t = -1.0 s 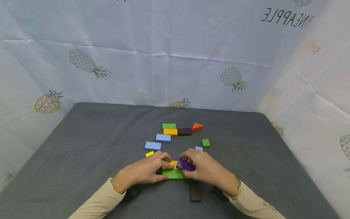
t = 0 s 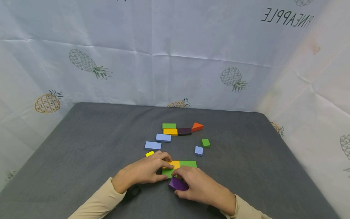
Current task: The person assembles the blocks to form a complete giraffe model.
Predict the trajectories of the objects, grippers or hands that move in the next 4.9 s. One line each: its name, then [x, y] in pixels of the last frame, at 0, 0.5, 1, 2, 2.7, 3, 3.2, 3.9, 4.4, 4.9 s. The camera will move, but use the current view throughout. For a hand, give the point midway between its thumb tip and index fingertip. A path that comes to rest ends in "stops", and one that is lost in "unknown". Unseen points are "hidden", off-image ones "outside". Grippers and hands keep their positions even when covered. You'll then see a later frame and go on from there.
purple rectangular block: [178, 185] [176, 188] [175, 195] [167, 190] stops
left hand: [171, 176] [170, 176] [170, 176] [167, 171] [169, 182] stops
right hand: [174, 189] [171, 193] [172, 201] [165, 198] [178, 178] [182, 169] [184, 165] [178, 153] [172, 145] [166, 142]

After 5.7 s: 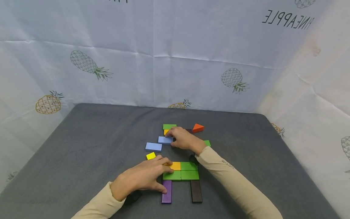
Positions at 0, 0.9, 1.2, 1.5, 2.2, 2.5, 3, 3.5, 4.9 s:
light blue rectangular block: [166, 141] [170, 144] [173, 144] [178, 142] [187, 145] [190, 147] [196, 150] [200, 157] [204, 163]
right hand: [167, 142] [166, 146] [169, 146] [174, 144] [184, 146] [186, 147] [192, 151] [197, 158] [201, 162]

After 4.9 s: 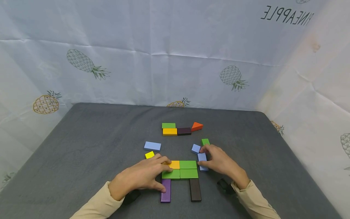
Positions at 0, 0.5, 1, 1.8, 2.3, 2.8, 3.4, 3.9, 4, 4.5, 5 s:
right hand: [200, 161] [201, 167] [201, 168] [198, 166] [198, 167] [199, 168] [199, 168] [200, 163] [201, 160] [197, 152] [191, 145]

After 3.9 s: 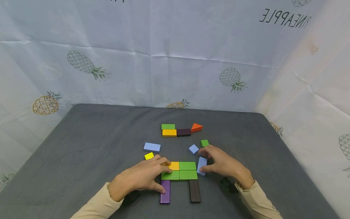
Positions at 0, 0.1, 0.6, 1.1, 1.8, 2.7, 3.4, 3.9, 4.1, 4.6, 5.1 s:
dark brown rectangular block: [183, 133] [183, 133] [183, 133] [183, 133] [183, 133] [183, 133] [184, 137] [188, 136] [190, 136] [196, 139] [202, 141]
right hand: [200, 164] [200, 161] [197, 153] [191, 146] [184, 139] [180, 136] [180, 138] [185, 138] [187, 138] [193, 140] [199, 142]

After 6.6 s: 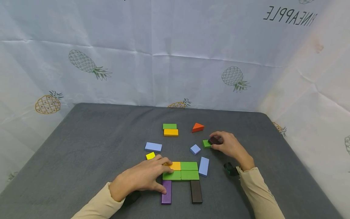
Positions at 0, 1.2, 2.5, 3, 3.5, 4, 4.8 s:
dark brown rectangular block: [215, 141] [210, 147] [207, 150] stops
small green square block: [207, 144] [202, 143] stops
right hand: [212, 143] [208, 145] [206, 151] [206, 151] [206, 152] [205, 154] [205, 150]

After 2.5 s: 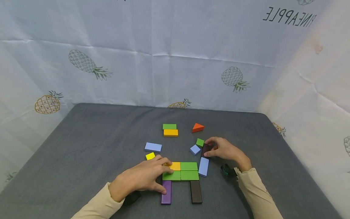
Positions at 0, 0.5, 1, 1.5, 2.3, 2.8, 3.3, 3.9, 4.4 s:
right hand: [205, 151] [206, 151] [205, 153] [205, 154] [205, 150] [205, 151] [206, 149] [202, 145] [192, 140]

